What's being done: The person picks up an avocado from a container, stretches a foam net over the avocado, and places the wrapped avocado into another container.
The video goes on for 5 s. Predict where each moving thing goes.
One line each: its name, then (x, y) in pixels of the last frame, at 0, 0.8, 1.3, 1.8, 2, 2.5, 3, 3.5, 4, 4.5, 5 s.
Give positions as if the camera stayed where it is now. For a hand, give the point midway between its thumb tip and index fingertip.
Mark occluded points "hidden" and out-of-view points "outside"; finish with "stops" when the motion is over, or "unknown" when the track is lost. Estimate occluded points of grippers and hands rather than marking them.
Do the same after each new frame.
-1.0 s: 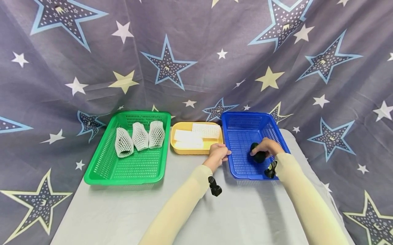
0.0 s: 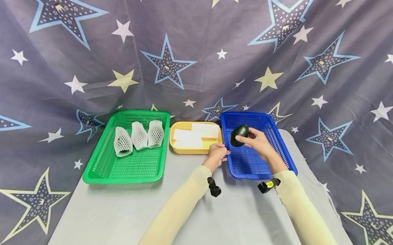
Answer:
dark green avocado: (239, 135) (233, 141) (221, 144) (208, 148) (205, 151) (198, 157) (198, 159) (197, 161) (196, 165) stops
left hand: (222, 149) (221, 149) (207, 142) (196, 144) (192, 146) (188, 152) (187, 154) (187, 157) (187, 159) stops
right hand: (233, 134) (228, 141) (218, 141) (210, 145) (207, 149) (201, 155) (200, 157) (198, 159) (196, 163) stops

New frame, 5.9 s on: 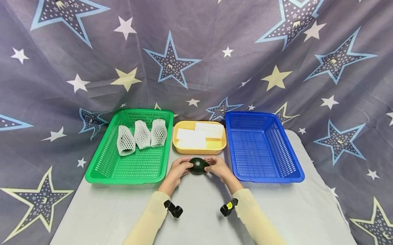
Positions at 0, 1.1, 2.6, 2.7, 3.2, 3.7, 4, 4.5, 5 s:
right hand: (200, 164) (200, 164) (200, 143) (201, 137) (204, 120) (208, 122) (208, 125) (210, 131) (206, 125)

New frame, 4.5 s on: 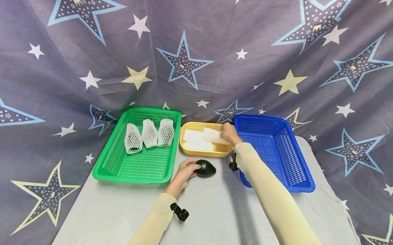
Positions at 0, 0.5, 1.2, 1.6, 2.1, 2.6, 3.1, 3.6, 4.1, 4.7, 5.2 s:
white foam net sleeve: (214, 136) (212, 132) (211, 139) (207, 148) (210, 153) (216, 161) (216, 160) (206, 160) (204, 159) (203, 162) (204, 163)
left hand: (194, 163) (195, 162) (193, 151) (204, 151) (206, 155) (204, 152) (205, 156) (194, 155) (192, 157) stops
right hand: (217, 133) (214, 128) (214, 134) (209, 143) (208, 144) (208, 152) (207, 155) (207, 157) (204, 154) (206, 157) (208, 157)

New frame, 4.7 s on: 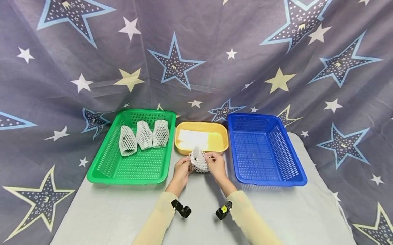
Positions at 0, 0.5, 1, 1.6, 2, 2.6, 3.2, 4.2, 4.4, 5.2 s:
white foam net sleeve: (198, 161) (199, 162) (201, 162) (203, 160) (203, 161) (205, 163) (206, 166) stops
right hand: (201, 156) (203, 156) (204, 157) (206, 160) (205, 161) (209, 162) (210, 164) (208, 166) stops

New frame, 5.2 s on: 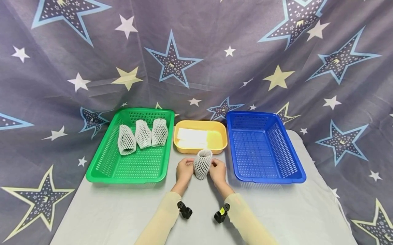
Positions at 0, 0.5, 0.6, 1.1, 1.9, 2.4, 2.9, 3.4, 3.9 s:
dark green avocado: (202, 167) (205, 161) (205, 159) (202, 156) stops
white foam net sleeve: (203, 165) (207, 159) (207, 157) (203, 155) stops
left hand: (189, 161) (192, 155) (193, 155) (194, 156) (191, 151) stops
right hand: (204, 165) (203, 164) (202, 164) (200, 164) (207, 151) stops

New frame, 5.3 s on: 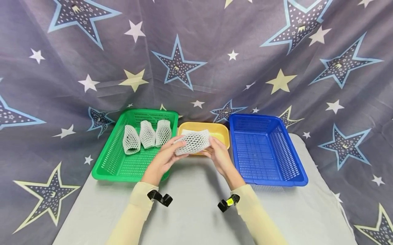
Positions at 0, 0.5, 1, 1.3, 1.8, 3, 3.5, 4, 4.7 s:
dark green avocado: (193, 143) (171, 141) (149, 140) (145, 141) (146, 145) (154, 150) (155, 151) (155, 153) (155, 159)
white foam net sleeve: (193, 143) (171, 141) (149, 140) (145, 141) (146, 145) (153, 150) (154, 151) (154, 153) (155, 160)
right hand: (201, 137) (184, 140) (172, 148) (168, 151) (166, 153) stops

